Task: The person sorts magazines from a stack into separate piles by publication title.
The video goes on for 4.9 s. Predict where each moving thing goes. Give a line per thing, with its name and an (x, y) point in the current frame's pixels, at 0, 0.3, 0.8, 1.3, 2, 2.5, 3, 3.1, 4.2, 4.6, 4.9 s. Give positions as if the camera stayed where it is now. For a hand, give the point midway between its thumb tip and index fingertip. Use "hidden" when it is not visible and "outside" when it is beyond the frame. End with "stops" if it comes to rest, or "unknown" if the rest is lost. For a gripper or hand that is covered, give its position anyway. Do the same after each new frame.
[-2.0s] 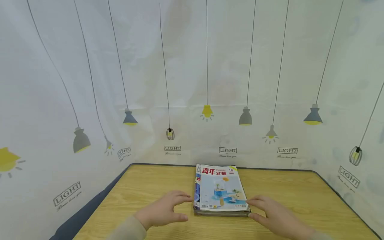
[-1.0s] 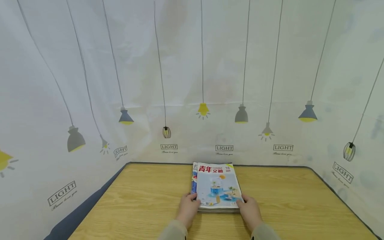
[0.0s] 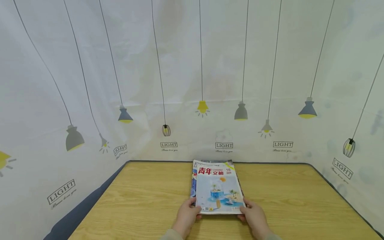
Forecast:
white magazine with red title and blue popsicle cover: (218, 187) (218, 189) (214, 184) (182, 169) (165, 177) (166, 180) (166, 177) stops
left hand: (198, 199) (198, 200) (193, 195) (163, 183) (146, 190) (146, 194) (156, 185) (161, 185) (192, 192) stops
right hand: (241, 200) (241, 202) (236, 198) (203, 180) (184, 192) unknown

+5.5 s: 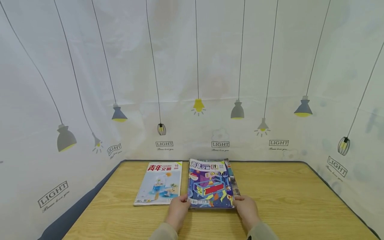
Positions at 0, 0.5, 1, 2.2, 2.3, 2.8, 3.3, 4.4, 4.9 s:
purple illustrated magazine: (211, 183) (211, 187) (210, 188) (203, 186) (200, 185) (175, 181) (160, 182) (158, 189) (158, 188)
left hand: (190, 194) (189, 200) (188, 200) (182, 197) (178, 196) (154, 194) (140, 194) (137, 199) (152, 189)
right hand: (232, 197) (234, 202) (234, 201) (226, 199) (222, 198) (197, 192) (181, 192) (175, 201) (187, 191)

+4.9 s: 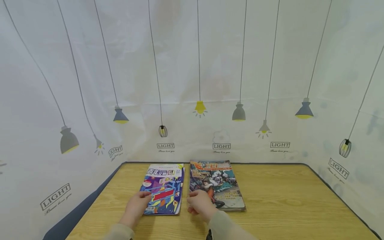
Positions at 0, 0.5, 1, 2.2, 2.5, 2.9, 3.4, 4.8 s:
left hand: (153, 191) (179, 190) (189, 190) (191, 195) (192, 197) (191, 199) (189, 205) (191, 205)
right hand: (189, 193) (215, 187) (237, 186) (240, 195) (240, 196) (240, 200) (240, 204) (242, 205)

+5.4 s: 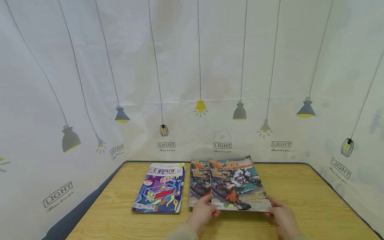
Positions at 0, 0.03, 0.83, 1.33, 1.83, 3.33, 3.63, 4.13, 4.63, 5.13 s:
comic magazine with orange title and teal cover: (236, 183) (238, 183) (271, 184) (273, 186) stops
comic magazine with orange title and teal cover: (201, 183) (201, 183) (201, 183) (201, 183) (201, 183) (214, 183) (214, 183) (214, 183) (215, 188) (215, 189)
left hand: (213, 197) (215, 197) (251, 199) (256, 203) (253, 202) (191, 194) (192, 196) (192, 197) (192, 203) (191, 204)

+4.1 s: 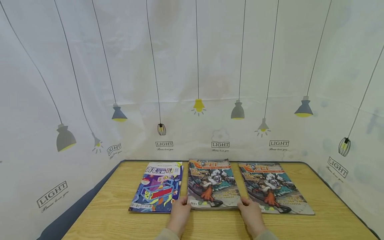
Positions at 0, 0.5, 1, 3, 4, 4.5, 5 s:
comic magazine with orange title and teal cover: (212, 182) (213, 187) (213, 188) (240, 185) (276, 190) (275, 193) (275, 195)
left hand: (190, 197) (190, 202) (188, 203) (216, 200) (254, 205) (255, 210) (253, 211)
right hand: (238, 197) (240, 201) (241, 203) (270, 201) (309, 207) (310, 209) (299, 200)

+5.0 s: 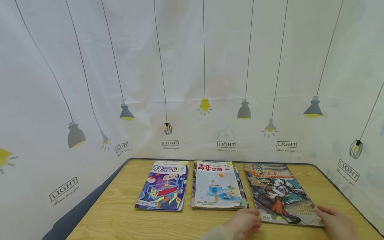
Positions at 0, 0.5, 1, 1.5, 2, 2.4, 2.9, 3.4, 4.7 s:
white magazine with red title and blue popsicle cover: (217, 183) (217, 183) (217, 183) (216, 184) (217, 184) (217, 184) (218, 185) (216, 190) (217, 195)
left hand: (258, 213) (235, 203) (205, 193) (196, 194) (197, 197) (197, 196) (196, 198) (195, 203) (196, 207)
right hand: (306, 203) (267, 192) (244, 194) (237, 194) (238, 198) (239, 199) (239, 201) (238, 205) (242, 209)

